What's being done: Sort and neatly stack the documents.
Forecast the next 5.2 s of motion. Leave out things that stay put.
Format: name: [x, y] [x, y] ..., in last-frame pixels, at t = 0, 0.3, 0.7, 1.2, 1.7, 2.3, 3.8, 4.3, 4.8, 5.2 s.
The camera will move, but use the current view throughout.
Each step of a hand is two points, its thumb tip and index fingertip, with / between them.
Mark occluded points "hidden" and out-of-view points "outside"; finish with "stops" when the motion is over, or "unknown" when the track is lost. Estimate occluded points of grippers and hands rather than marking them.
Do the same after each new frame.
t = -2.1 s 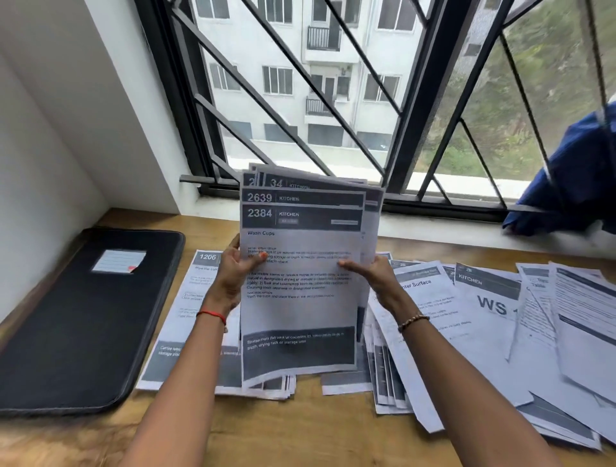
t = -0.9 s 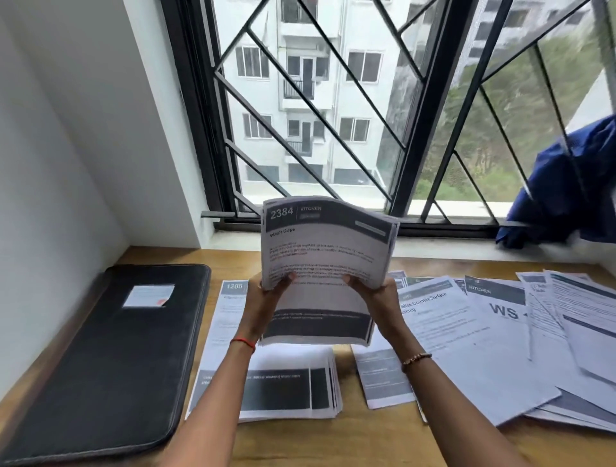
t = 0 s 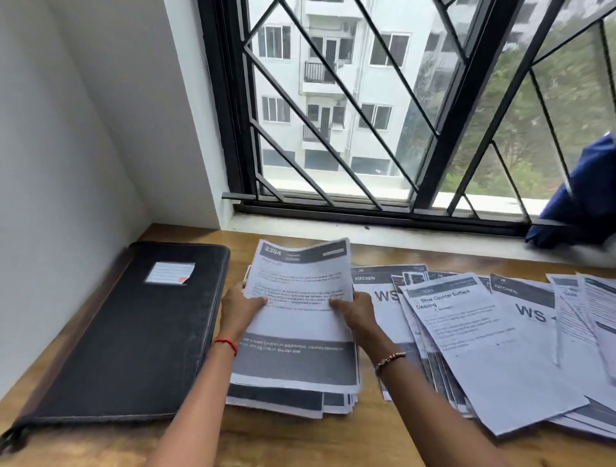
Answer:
paper stack headed 2384 Wash Cups: [298, 313] [288, 334] [294, 335] [292, 337] [292, 294] [294, 261] [285, 330] [285, 329] [289, 334] [287, 336]
left hand: [265, 302]/[257, 291] [251, 321]/[243, 310] [258, 314]/[250, 315] [268, 315]/[268, 308] [267, 280]/[263, 268] [271, 271]/[270, 257] [245, 284]/[243, 295] [246, 285]/[243, 289] [312, 273]/[308, 259] [318, 272]/[314, 262]
right hand: [330, 301]/[332, 296] [316, 318]/[326, 321] [319, 317]/[338, 321] [316, 323]/[331, 321] [319, 282]/[324, 275] [316, 268]/[322, 265] [324, 290]/[333, 291] [325, 285]/[332, 289] [323, 289]/[327, 290] [325, 287]/[327, 290]

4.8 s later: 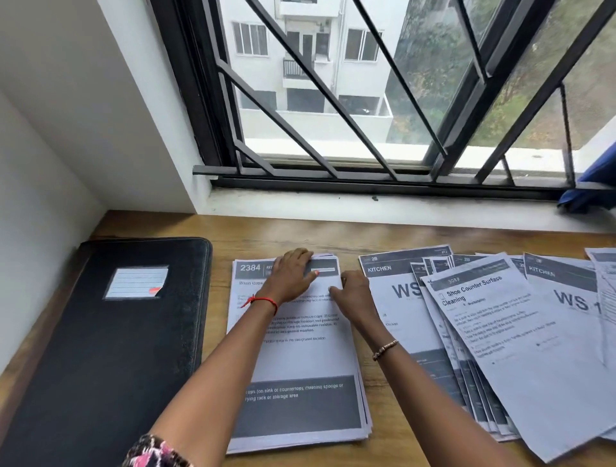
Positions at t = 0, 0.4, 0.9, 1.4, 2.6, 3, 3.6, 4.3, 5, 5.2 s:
left hand: [317, 268]/[310, 249] [324, 266]/[317, 252] [312, 263]/[308, 248] [302, 269]/[296, 254] [231, 289]/[215, 270] [247, 297]/[230, 275] [242, 293]/[227, 272] [243, 278]/[229, 265] [255, 291]/[232, 264] [254, 292]/[232, 263]
right hand: [331, 288]/[337, 289] [333, 285]/[336, 287] [302, 344]/[308, 275] [288, 454]/[266, 380] [343, 300]/[347, 287] [334, 296]/[334, 287] [333, 291]/[335, 278] [333, 278]/[335, 263] [242, 264]/[244, 254] [240, 264]/[241, 260]

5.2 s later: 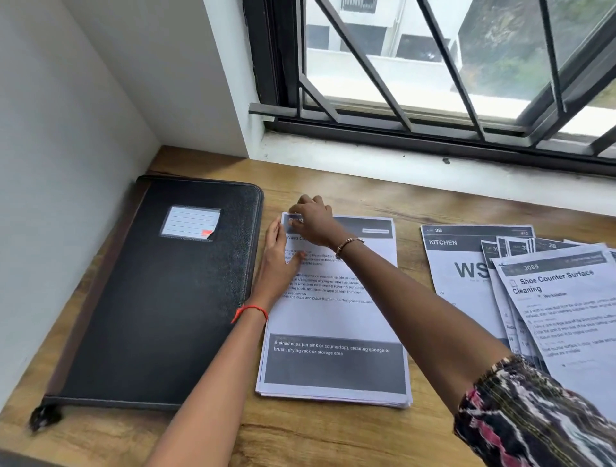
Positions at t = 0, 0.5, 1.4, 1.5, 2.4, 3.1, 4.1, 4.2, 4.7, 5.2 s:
paper stack headed 2384 Wash Cups: [335, 304] [335, 304] [333, 302] [333, 301] [332, 302] [325, 292] stops
Shoe Counter Surface Cleaning sheet: [573, 327] [573, 327] [573, 327] [573, 327] [573, 327] [573, 327] [544, 337] [548, 337] [566, 333] [590, 336]
left hand: [303, 248]/[283, 215] [301, 249]/[280, 217] [293, 246]/[283, 221] [293, 247]/[282, 221] [292, 246]/[283, 224] [447, 265]/[450, 250] [527, 318]/[518, 303] [537, 320]/[520, 292] [565, 312]/[563, 297] [590, 311]/[587, 297]
right hand: [291, 217]/[291, 213] [291, 219]/[291, 210] [391, 235]/[389, 221] [383, 232]/[384, 215] [394, 231]/[394, 240] [540, 275]/[527, 288] outside outside outside outside

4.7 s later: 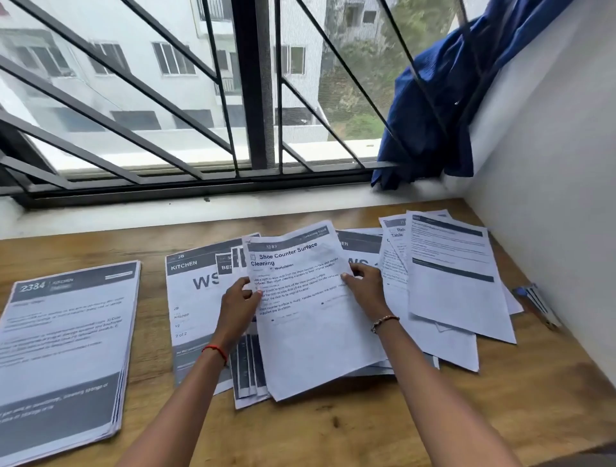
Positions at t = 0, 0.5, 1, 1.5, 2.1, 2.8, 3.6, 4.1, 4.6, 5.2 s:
Shoe Counter Surface Cleaning sheet: [310, 306] [328, 302] [329, 306] [311, 355] [384, 343] [270, 262] [282, 318] [285, 303] [278, 291] [240, 181]
printed sheet with two dark bands: [454, 272] [454, 272] [453, 276] [331, 277] [319, 290] [330, 284] [304, 269] stops
Return Dining Chairs to Table sheet: [397, 241] [397, 241] [397, 241] [397, 241] [397, 241] [448, 271] [350, 285] [369, 291] [375, 291] [368, 252]
left hand: [259, 290]/[261, 278] [283, 283]/[285, 273] [282, 288]/[286, 280] [277, 280]/[288, 280] [277, 285]/[281, 270] [291, 289]/[284, 274] [270, 271]/[284, 276] [267, 272]/[280, 274] [261, 261]/[276, 264] [194, 169]/[195, 154]
right hand: [344, 275]/[340, 270] [401, 278]/[413, 267] [418, 282]/[418, 284] [293, 296]/[303, 305] [374, 269]/[378, 261] [416, 271]/[414, 278] [300, 303]/[301, 296] [314, 302]/[319, 291] [324, 285]/[324, 275] [344, 237]/[348, 233]

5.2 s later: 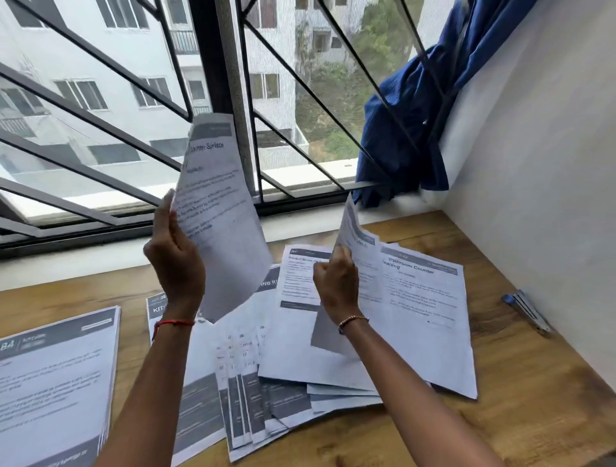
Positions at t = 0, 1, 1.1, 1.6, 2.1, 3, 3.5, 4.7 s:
Shoe Counter Surface Cleaning sheet: [218, 220] [266, 261] [267, 261] [267, 263] [262, 265] hidden hidden hidden
Return Dining Chairs to Table sheet: [354, 274] [321, 315] [320, 315] [322, 317] [316, 320] hidden hidden hidden
Bathroom Counter Cleaning sheet: [424, 316] [424, 316] [425, 305] [427, 308] [459, 183] [313, 317] [297, 311] [303, 312]
left hand: [168, 212]/[169, 197] [278, 299]/[283, 291] [278, 299]/[283, 291] [278, 302]/[282, 291] [275, 301]/[277, 293] [275, 306]/[272, 289] [259, 305]/[258, 287] [272, 308]/[271, 286]
right hand: [329, 263]/[332, 259] [403, 293]/[430, 288] [411, 299]/[461, 298] [457, 305]/[475, 301] [486, 214]/[498, 216] [334, 290]/[348, 283] [315, 280]/[334, 272] [339, 256]/[355, 242]

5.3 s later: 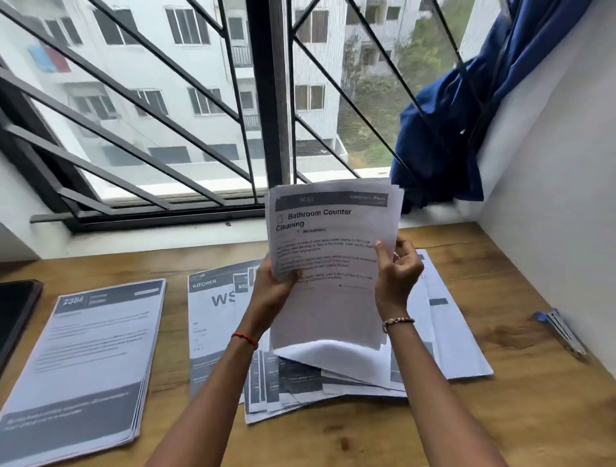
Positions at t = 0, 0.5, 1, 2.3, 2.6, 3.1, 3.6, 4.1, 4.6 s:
printed sheet with two dark bands: [342, 361] [342, 361] [342, 361] [342, 361] [342, 361] [342, 361] [368, 279] [399, 296] [398, 311]
Bathroom Counter Cleaning sheet: [331, 265] [349, 256] [336, 266] [435, 318] [482, 295] [494, 288] stops
Kitchen WS 1 sheet: [413, 320] [413, 320] [413, 320] [413, 320] [413, 320] [413, 320] [413, 320] [344, 318] [340, 320]
left hand: [304, 271]/[298, 256] [313, 271]/[310, 275] [307, 273]/[287, 241] [397, 292]/[380, 267] [443, 283]/[437, 264] [372, 267]/[373, 257] [327, 295]/[305, 284] [300, 303]/[272, 296] [330, 304]/[326, 307]
right hand: [378, 241]/[380, 240] [382, 262]/[382, 265] [378, 269]/[398, 241] [485, 312]/[482, 289] [535, 288]/[525, 266] [462, 258]/[459, 255] [368, 305]/[392, 293] [448, 299]/[442, 294] [439, 314]/[443, 315]

